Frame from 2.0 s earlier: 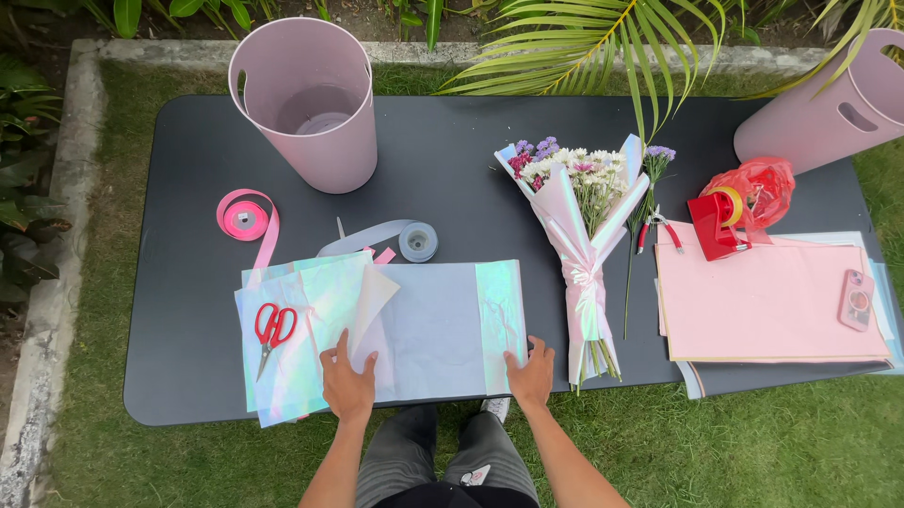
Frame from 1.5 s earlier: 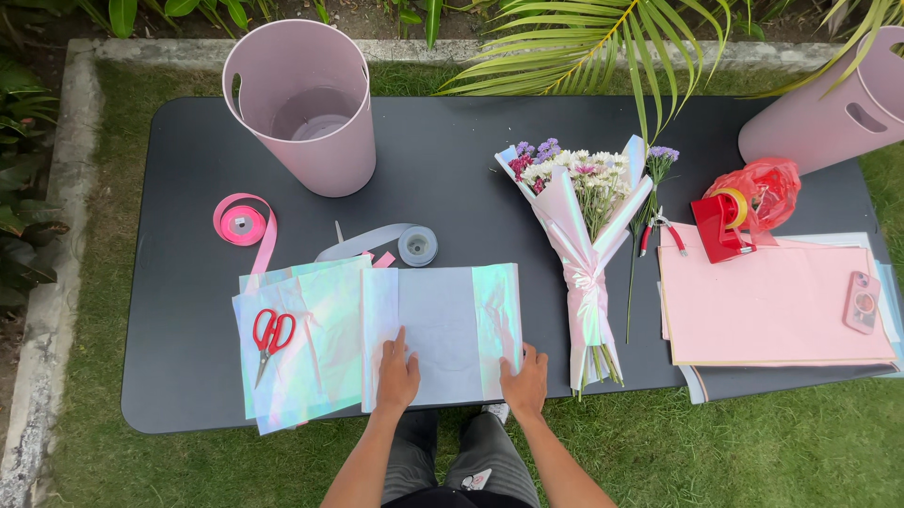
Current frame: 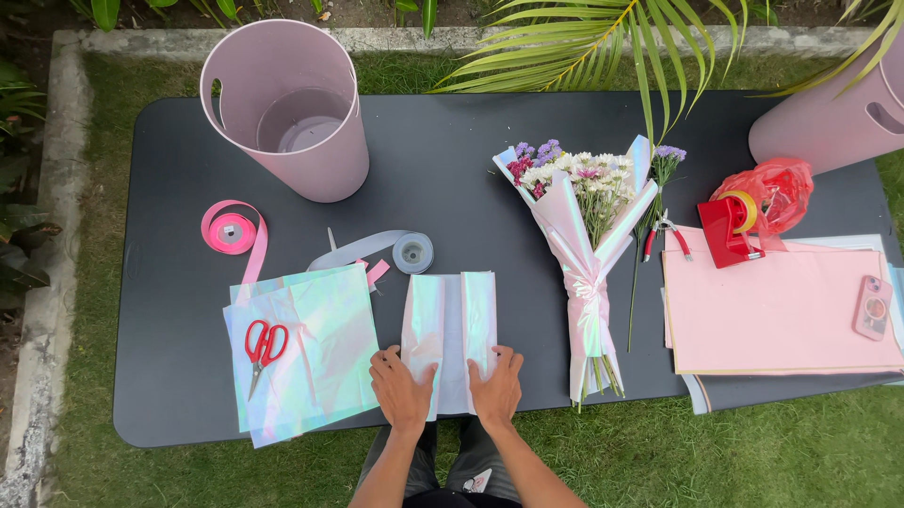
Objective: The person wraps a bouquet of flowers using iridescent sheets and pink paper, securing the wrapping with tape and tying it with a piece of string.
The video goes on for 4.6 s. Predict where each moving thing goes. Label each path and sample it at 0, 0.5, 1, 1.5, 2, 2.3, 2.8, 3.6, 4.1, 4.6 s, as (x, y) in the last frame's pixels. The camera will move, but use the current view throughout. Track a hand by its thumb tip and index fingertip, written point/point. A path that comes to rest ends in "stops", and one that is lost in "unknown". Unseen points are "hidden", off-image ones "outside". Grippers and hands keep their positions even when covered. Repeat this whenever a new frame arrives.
iridescent wrapping sheet: (451, 343) (456, 342) (495, 338) (485, 341) (549, 360) (592, 343) (585, 344) (582, 333) (582, 331) (593, 327)
left hand: (433, 364)/(394, 350) (429, 346)/(418, 367) (476, 351)/(488, 351) (479, 339)/(483, 333) (542, 360)/(549, 350) (563, 341)/(565, 337) (560, 340)/(553, 337) (557, 323)/(555, 329) (549, 312)/(550, 321) (561, 311)/(560, 308)
right hand: (471, 361)/(493, 353) (484, 356)/(493, 368) (509, 360)/(518, 373) (539, 365)/(540, 356) (578, 348)/(564, 330) (640, 330)/(639, 328) (618, 324)/(611, 327) (610, 309)/(604, 303) (606, 298)/(598, 303) (617, 290)/(607, 295)

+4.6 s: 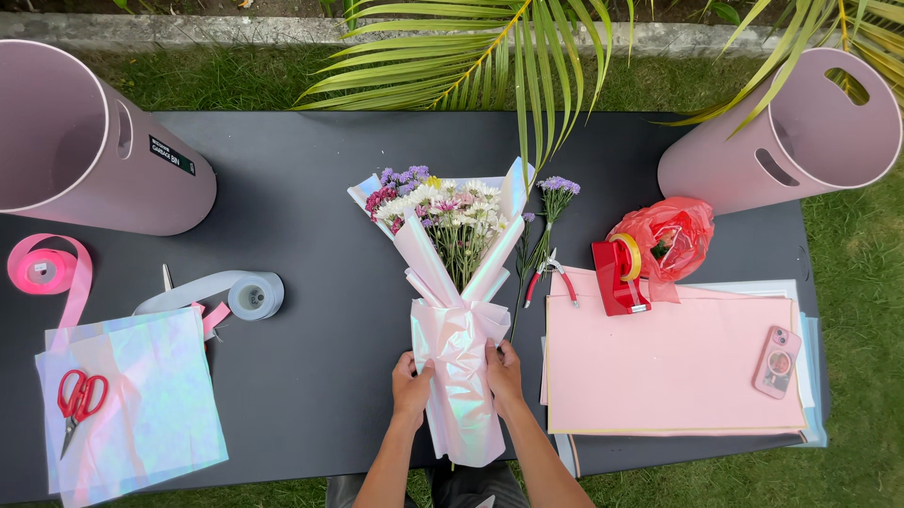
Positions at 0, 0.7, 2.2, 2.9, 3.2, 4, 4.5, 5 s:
iridescent wrapping sheet: (460, 380) (466, 381) (334, 380) (313, 380) (311, 386) (329, 394) (324, 396) (337, 394)
left hand: (429, 360)/(430, 356) (423, 352)/(434, 357) (258, 411)/(204, 406) (231, 395)/(204, 387) (263, 396)/(217, 378) (271, 421)/(270, 372) (271, 412)/(252, 387) (289, 419)/(268, 388)
right hand: (490, 339)/(482, 343) (508, 330)/(499, 330) (297, 408)/(304, 393) (390, 359)/(409, 342) (366, 379)/(405, 358) (376, 396)/(388, 371) (374, 397)/(418, 381) (384, 395)/(402, 390)

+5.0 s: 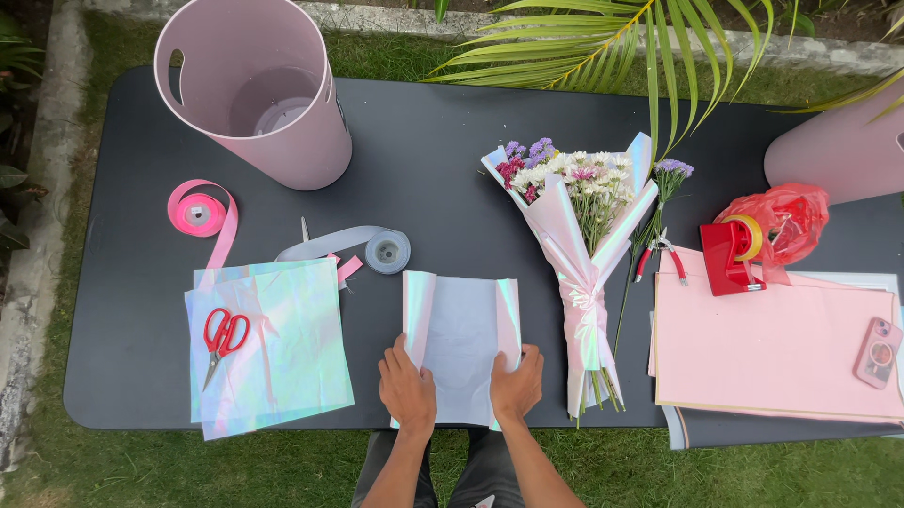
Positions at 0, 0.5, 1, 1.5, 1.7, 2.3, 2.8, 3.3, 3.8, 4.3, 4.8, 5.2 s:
iridescent wrapping sheet: (460, 350) (457, 348) (455, 347) (446, 346) (441, 343) (438, 360) (583, 375) (619, 353) (596, 347) (590, 341) (576, 347) (579, 346)
left hand: (413, 370)/(401, 338) (420, 374)/(437, 341) (432, 367)/(449, 328) (475, 359)/(456, 334) (474, 351)/(449, 333) (409, 335)/(426, 332) (580, 379)/(565, 333) (628, 351)/(573, 304) (578, 330)/(563, 322) (566, 317)/(557, 314) (543, 326)/(539, 326) (552, 323)/(560, 325)
right hand: (504, 355)/(520, 352) (480, 362)/(508, 353) (474, 361)/(481, 361) (458, 363)/(467, 364) (469, 358)/(453, 364) (456, 352)/(441, 346) (607, 378)/(612, 348) (638, 355)/(655, 320) (628, 331)/(625, 315) (619, 324)/(609, 316) (599, 323)/(597, 319) (595, 324)/(591, 322)

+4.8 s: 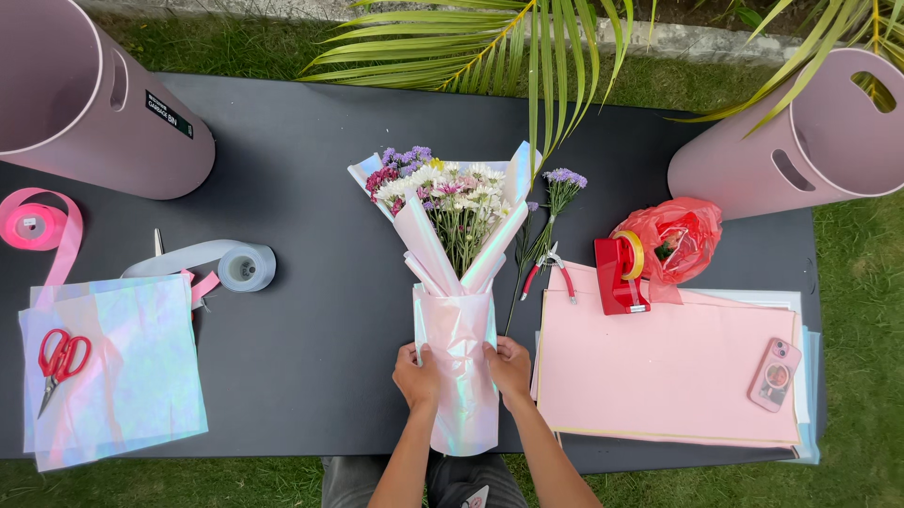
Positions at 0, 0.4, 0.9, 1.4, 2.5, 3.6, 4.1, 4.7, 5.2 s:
wrapped flower bouquet: (456, 268) (456, 270) (456, 270) (456, 274) (454, 275) (447, 275) (447, 274) (444, 276) (436, 275)
left hand: (426, 347)/(424, 347) (434, 345)/(444, 347) (453, 353)/(455, 349) (455, 356)/(462, 355) (457, 357)/(459, 356) (437, 353)/(446, 350) (442, 360)/(441, 356) (459, 349)/(454, 361) (448, 350)/(442, 352)
right hand: (485, 345)/(486, 340) (480, 347)/(476, 344) (474, 349)/(470, 347) (464, 359)/(456, 354) (484, 341)/(486, 378) (459, 353)/(447, 361) (460, 352)/(452, 358) (456, 352)/(444, 356) (453, 358)/(443, 353)

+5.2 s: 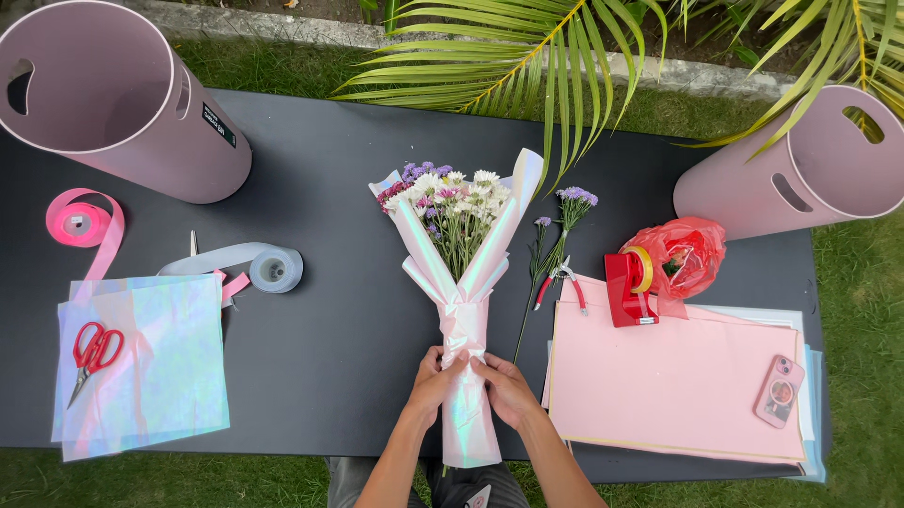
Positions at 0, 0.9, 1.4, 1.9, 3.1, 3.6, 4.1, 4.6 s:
iridescent wrapping sheet: (465, 378) (457, 366) (437, 383) (429, 388) (430, 386) (430, 387) (441, 384) (489, 355)
wrapped flower bouquet: (459, 278) (428, 263) (377, 292) (379, 296) (379, 296) (376, 295) (382, 294) (406, 288)
left hand: (467, 351)/(459, 355) (454, 353)/(452, 327) (430, 348)/(447, 350) (424, 360)/(421, 357) (419, 378)/(422, 375) (423, 374)/(414, 362) (439, 365)/(426, 373) (490, 337)/(465, 348)
right hand: (471, 360)/(461, 356) (459, 364)/(460, 344) (426, 397)/(422, 358) (424, 370)/(429, 352) (425, 374)/(430, 361) (425, 375)/(424, 365) (436, 372)/(437, 350) (491, 358)/(494, 337)

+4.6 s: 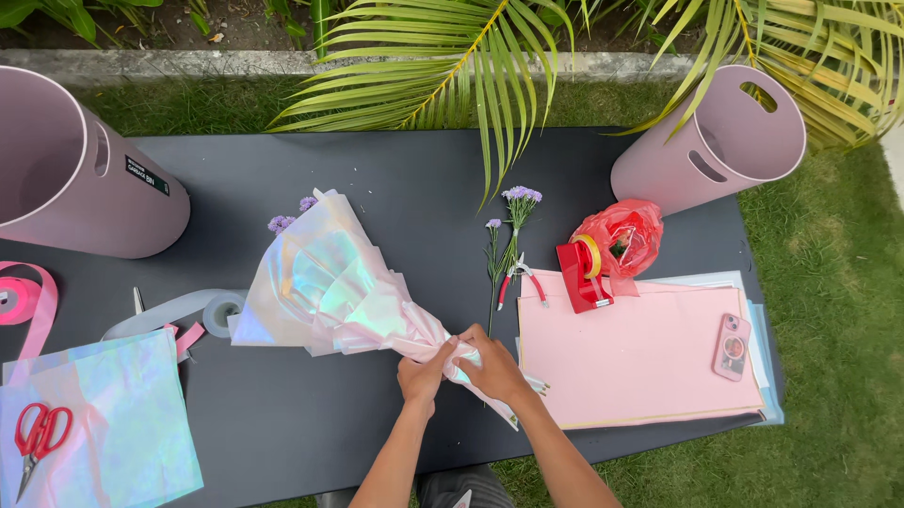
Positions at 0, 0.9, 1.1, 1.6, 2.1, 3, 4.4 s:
iridescent wrapping sheet: (458, 361) (486, 334) (486, 334) (490, 333) (491, 333) (485, 328) (481, 332)
wrapped flower bouquet: (366, 309) (392, 301) (388, 299) (394, 299) (394, 299) (391, 296) (384, 298)
piece of clear tape: hidden hidden hidden (610, 273) (608, 305) (487, 329) hidden
left hand: (456, 344)/(434, 358) (469, 336)/(476, 333) (470, 330)/(475, 332) (473, 328)/(475, 333) (472, 328)/(473, 323) (468, 322)/(469, 318) (464, 324)/(473, 323)
right hand: (459, 364)/(460, 344) (504, 323)/(509, 308) (593, 290)/(605, 284) (608, 270)/(608, 271) (603, 298)/(602, 311) (492, 335)/(487, 329) (468, 335)/(492, 356)

